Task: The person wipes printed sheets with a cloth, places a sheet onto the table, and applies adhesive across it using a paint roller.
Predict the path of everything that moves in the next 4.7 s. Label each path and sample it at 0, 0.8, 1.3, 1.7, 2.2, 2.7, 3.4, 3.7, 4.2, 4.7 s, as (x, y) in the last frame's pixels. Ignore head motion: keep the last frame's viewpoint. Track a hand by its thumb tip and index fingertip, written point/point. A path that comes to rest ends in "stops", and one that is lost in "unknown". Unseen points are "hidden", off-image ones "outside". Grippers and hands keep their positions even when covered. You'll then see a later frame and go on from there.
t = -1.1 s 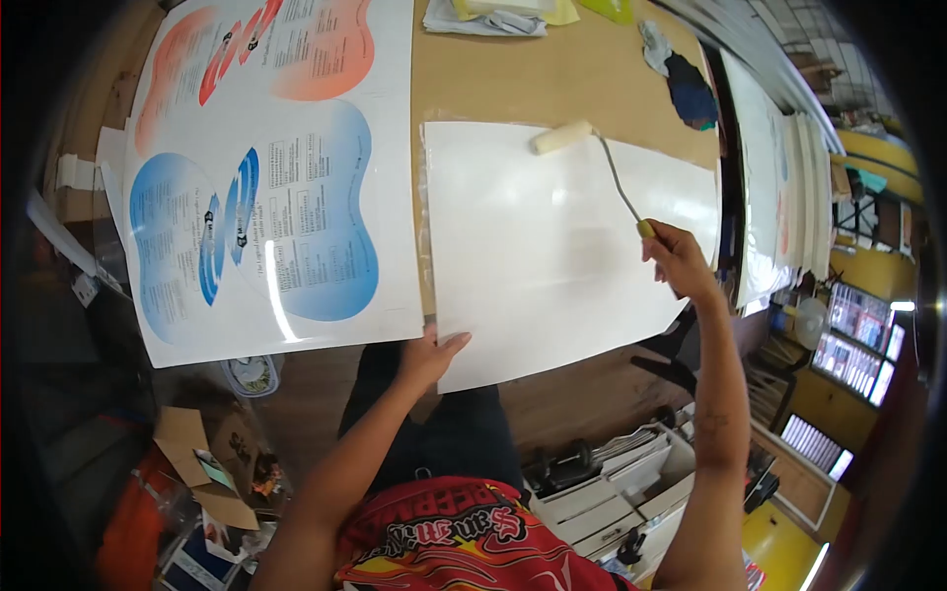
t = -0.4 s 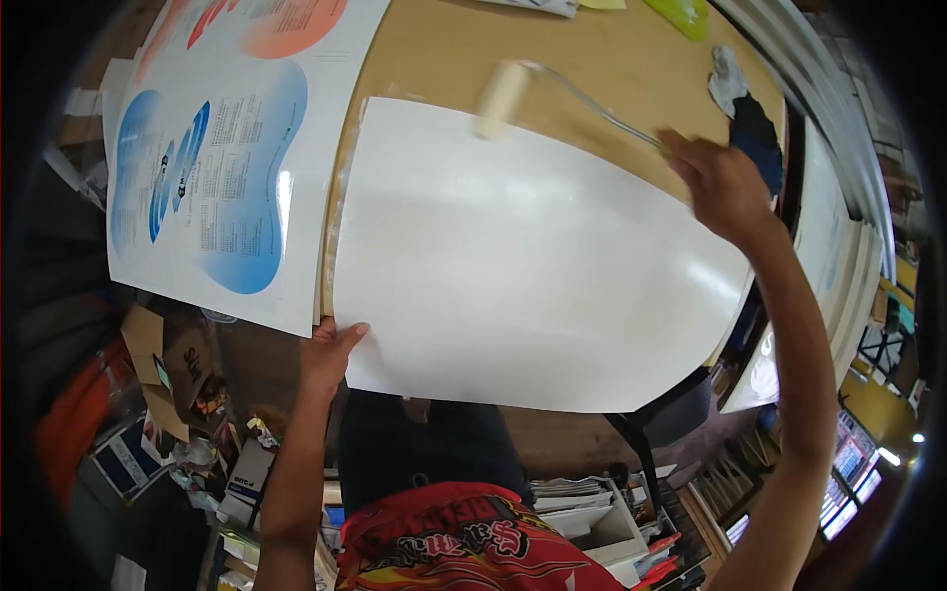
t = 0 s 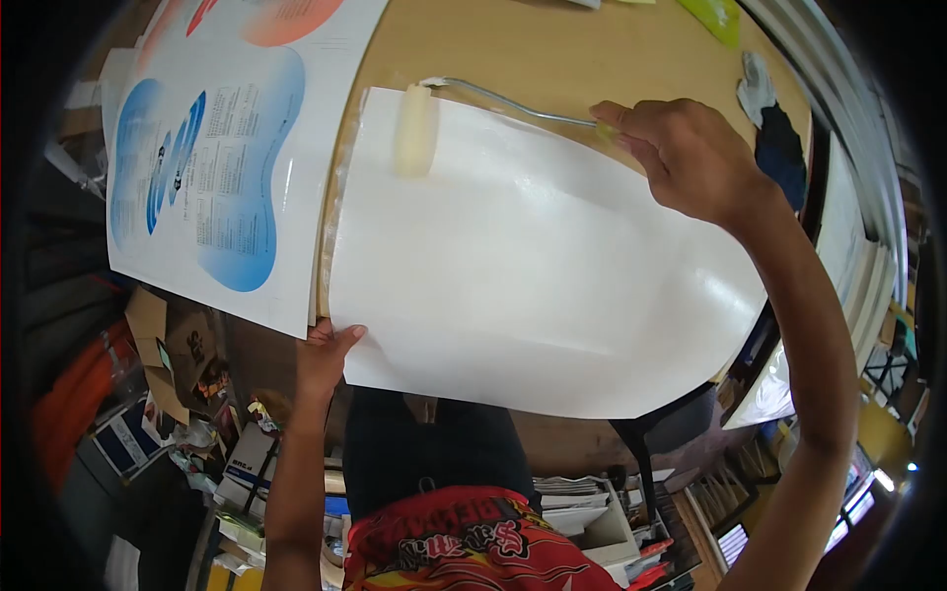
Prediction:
paint roller with cream sleeve and yellow handle: (481, 92) (639, 181) (756, 237) (732, 178) (791, 260) (790, 241) (739, 249) (699, 232) (637, 229) (722, 338)
left hand: (361, 331)/(357, 319) (357, 326)/(356, 313) (359, 328)/(355, 309) (350, 315)/(339, 301) (334, 314)/(329, 310) (340, 313)/(336, 306) (356, 312)/(345, 310) (371, 316)/(351, 316) (376, 312)/(335, 311) (380, 321)/(326, 314)
right hand: (638, 149)/(617, 124) (722, 278)/(715, 255) (799, 322)/(798, 303) (786, 238)/(779, 217) (822, 308)/(822, 293) (814, 288)/(815, 273) (788, 291)/(783, 272) (759, 288)/(754, 270) (697, 320)/(696, 296) (751, 406)/(751, 393)

